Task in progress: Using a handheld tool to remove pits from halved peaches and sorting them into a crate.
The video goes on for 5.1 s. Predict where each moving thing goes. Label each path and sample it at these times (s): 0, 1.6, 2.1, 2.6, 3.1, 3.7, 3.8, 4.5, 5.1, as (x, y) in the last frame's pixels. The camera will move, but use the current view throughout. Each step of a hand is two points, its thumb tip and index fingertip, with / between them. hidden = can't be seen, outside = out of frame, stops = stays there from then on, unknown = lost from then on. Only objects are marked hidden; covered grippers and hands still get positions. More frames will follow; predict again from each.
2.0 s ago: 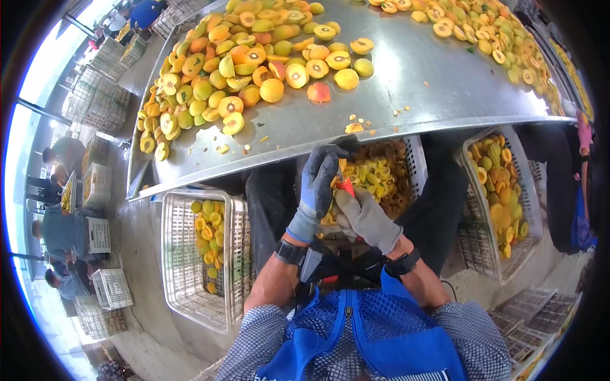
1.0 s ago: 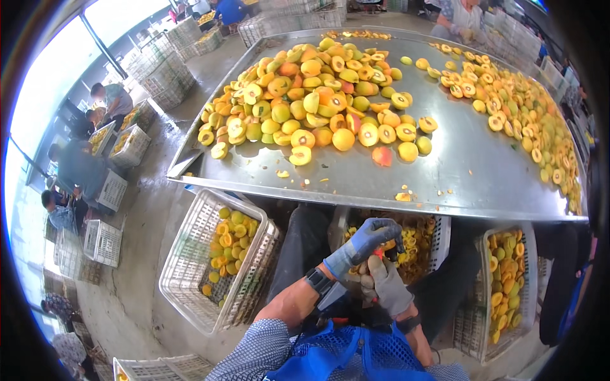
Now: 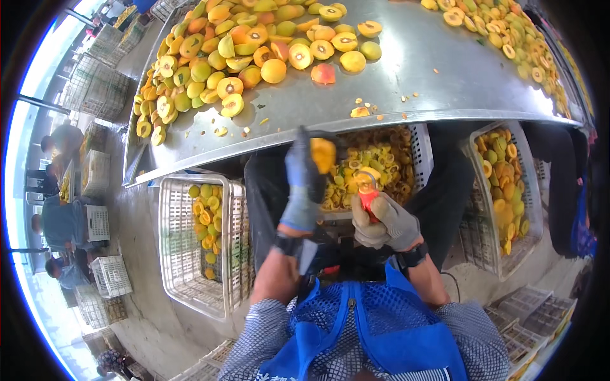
red-handled pitting tool: (368, 197) (368, 174) (382, 178) (365, 150) (360, 158) (360, 165) (358, 167) (369, 171) (346, 142)
golden peach half: (353, 61) (353, 61) (358, 67) (325, 122) (353, 134) (349, 139) (350, 142) hidden hidden
yellow peach half: (232, 105) (232, 105) (232, 105) (232, 105) (232, 105) (232, 105) (232, 105) (232, 105) (293, 126)
left hand: (295, 130)/(322, 142) (275, 108)/(264, 91) (363, 73)/(358, 53) (318, 107)/(324, 98) (340, 112)/(356, 117) (361, 124)/(367, 128) (361, 127)/(368, 133) (223, 124)/(211, 125) (296, 125)/(290, 107)
right hand: (381, 198)/(371, 224) (367, 185)/(366, 195) (377, 181)/(376, 194) (359, 160)/(362, 157) (352, 165)/(355, 163) (358, 167)/(354, 196) (354, 170)/(353, 197) (368, 176)/(361, 194) (338, 152)/(336, 165)

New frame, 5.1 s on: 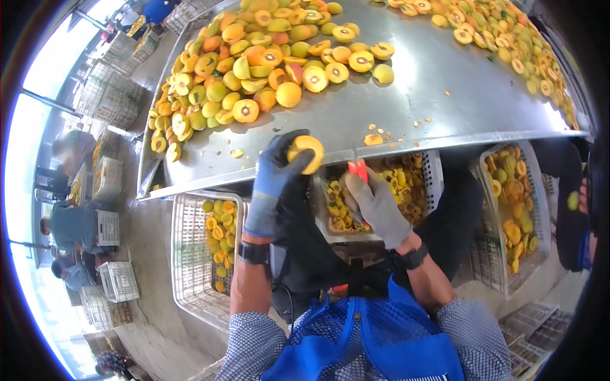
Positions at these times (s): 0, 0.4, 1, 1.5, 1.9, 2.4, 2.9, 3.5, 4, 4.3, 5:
red-handled pitting tool: (357, 170) (360, 181) (363, 193) (364, 196) (360, 210) (380, 213) (379, 211) (363, 181) (366, 179) (366, 180) (364, 188)
yellow peach half: (306, 153) (346, 173) (350, 179) (352, 181) (355, 184) (298, 195) hidden hidden hidden hidden hidden
orange peach half: (288, 94) (288, 94) (288, 94) (288, 94) (288, 94) (288, 94) (289, 94) (324, 147) (352, 161) (355, 164) (355, 168)
left hand: (309, 152)/(304, 133) (323, 155)/(350, 153) (321, 145)/(360, 162) (336, 149)/(366, 171) (378, 180)/(371, 192) (298, 176)/(300, 176) (302, 105)/(281, 85) (296, 135)/(321, 127) (330, 138)/(355, 143) (342, 139)/(355, 148) (338, 150)/(348, 149)
right hand: (350, 180)/(348, 192) (351, 189)/(349, 188) (356, 203)/(364, 196) (356, 206)/(356, 205) (355, 217)/(352, 228) (388, 215)/(382, 237) (376, 215)/(372, 231) (355, 193)/(361, 187) (359, 190)/(369, 183) (360, 190)/(372, 183) (353, 196)/(361, 192)

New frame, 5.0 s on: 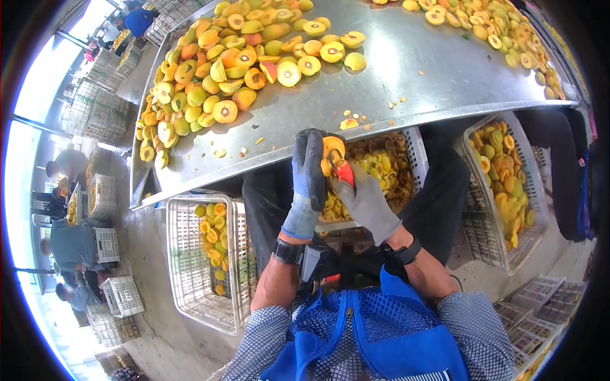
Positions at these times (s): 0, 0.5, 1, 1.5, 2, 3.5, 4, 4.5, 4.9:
red-handled pitting tool: (344, 172) (344, 176) (348, 174) (347, 178) (348, 183) (348, 204) (377, 190) (378, 176) (385, 193)
orange peach half: (332, 153) (336, 153) (333, 156) (338, 153) (334, 161) (334, 165) (188, 225) hidden hidden
left hand: (313, 137)/(323, 136) (324, 138)/(337, 138) (321, 139)/(335, 137) (328, 140)/(335, 140) (342, 147)/(349, 148) (310, 144)/(338, 148) (192, 211)/(193, 212) (189, 228)/(181, 228) (288, 88)/(280, 80)
right hand: (333, 181)/(342, 178) (334, 184)/(337, 182) (340, 183)/(341, 174) (336, 186)/(339, 183) (341, 189)/(344, 191) (354, 208)/(350, 229) (373, 201)/(386, 198) (381, 184)/(392, 185) (382, 203)/(392, 200)

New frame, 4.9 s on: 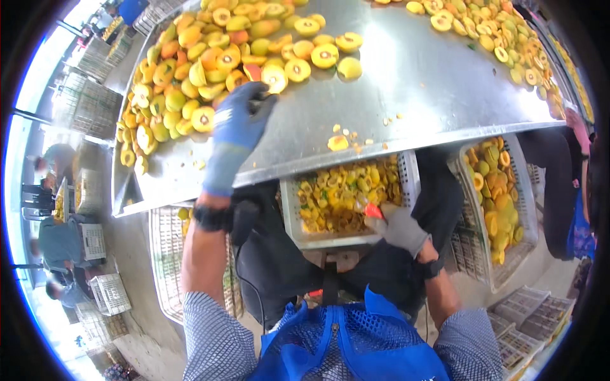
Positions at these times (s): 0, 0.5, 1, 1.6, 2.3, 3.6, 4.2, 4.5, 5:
red-handled pitting tool: (372, 211) (365, 205) (352, 171) (343, 188) (340, 200) (332, 214) (325, 242) (337, 211) (341, 216)
yellow-green peach half: (325, 55) (324, 44) (322, 145) (331, 171) (324, 176) (321, 187) (276, 211) (174, 231) hidden
left hand: (272, 100)/(264, 89) (331, 68)/(327, 45) (324, 134)/(321, 128) (316, 150)/(331, 151) (342, 166)/(344, 165) (339, 179)/(347, 187) (244, 190)/(276, 191) (185, 215)/(180, 214) (274, 79)/(263, 63)
right hand: (368, 222)/(379, 218) (361, 215)/(371, 215) (344, 185)/(347, 177) (333, 201)/(342, 194) (332, 212)/(331, 226) (329, 219)/(327, 241) (327, 248)/(325, 267) (341, 217)/(336, 237) (339, 221)/(339, 236)

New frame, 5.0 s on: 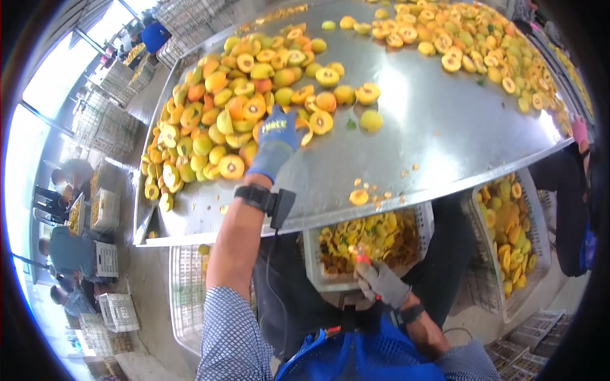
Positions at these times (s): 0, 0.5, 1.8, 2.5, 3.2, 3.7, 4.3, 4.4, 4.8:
red-handled pitting tool: (362, 260) (365, 246) (364, 233) (356, 260) (366, 262) (282, 273) (290, 275) (284, 278) (282, 284)
pale-faced orange peach half: (301, 131) (319, 178) (363, 212) (360, 246) (236, 226) (223, 201) (228, 199) (245, 194) (251, 188)
left hand: (302, 129)/(292, 112) (325, 167)/(317, 158) (362, 187)/(356, 201) (371, 225)/(373, 233) (205, 208)/(240, 196) (200, 185)/(218, 178) (232, 174)/(235, 176) (258, 173)/(248, 174) (263, 170)/(260, 166)
right hand: (360, 266)/(359, 279) (362, 253)/(358, 265) (353, 243)/(360, 238) (353, 268)/(349, 274) (361, 269)/(356, 282) (264, 298)/(280, 275) (269, 293)/(273, 287) (264, 294)/(269, 288) (269, 295)/(274, 292)

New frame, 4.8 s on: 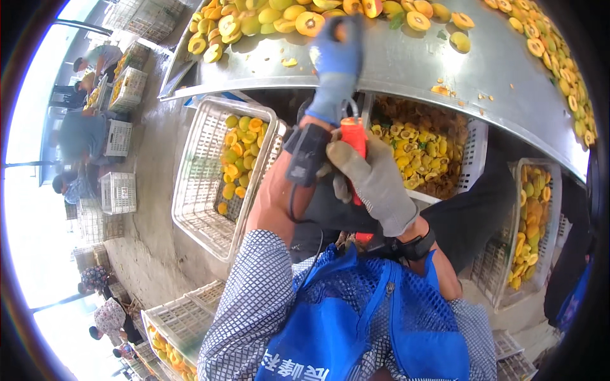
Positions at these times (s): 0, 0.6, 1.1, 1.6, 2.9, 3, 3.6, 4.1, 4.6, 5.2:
red-handled pitting tool: (353, 136) (402, 164) (394, 167) (434, 111) (420, 129) (414, 126) (403, 133) (406, 144) (409, 164) (420, 155)
pale-faced orange peach half: (340, 31) (274, 83) hidden hidden hidden hidden hidden hidden hidden hidden
orange peach half: (310, 24) (310, 24) (301, 25) (378, 70) (395, 101) (392, 96) (395, 104) (398, 112) (390, 116) hidden
left hand: (358, 21)/(351, 20) (259, 62)/(272, 65) (302, 32)/(288, 18) (380, 74)/(369, 49) (407, 92)/(405, 92) (405, 87)/(402, 91) (411, 102)/(408, 99) (413, 98)/(418, 115) (358, 81)/(395, 98) (306, 48)/(289, 47)
right hand: (334, 144)/(335, 148) (391, 168)/(389, 173) (386, 173)/(385, 178) (419, 115)/(412, 118) (408, 136)/(410, 120) (403, 131)/(405, 117) (398, 134)/(393, 137) (399, 148)/(392, 167) (406, 170)/(401, 180) (417, 163)/(413, 167)

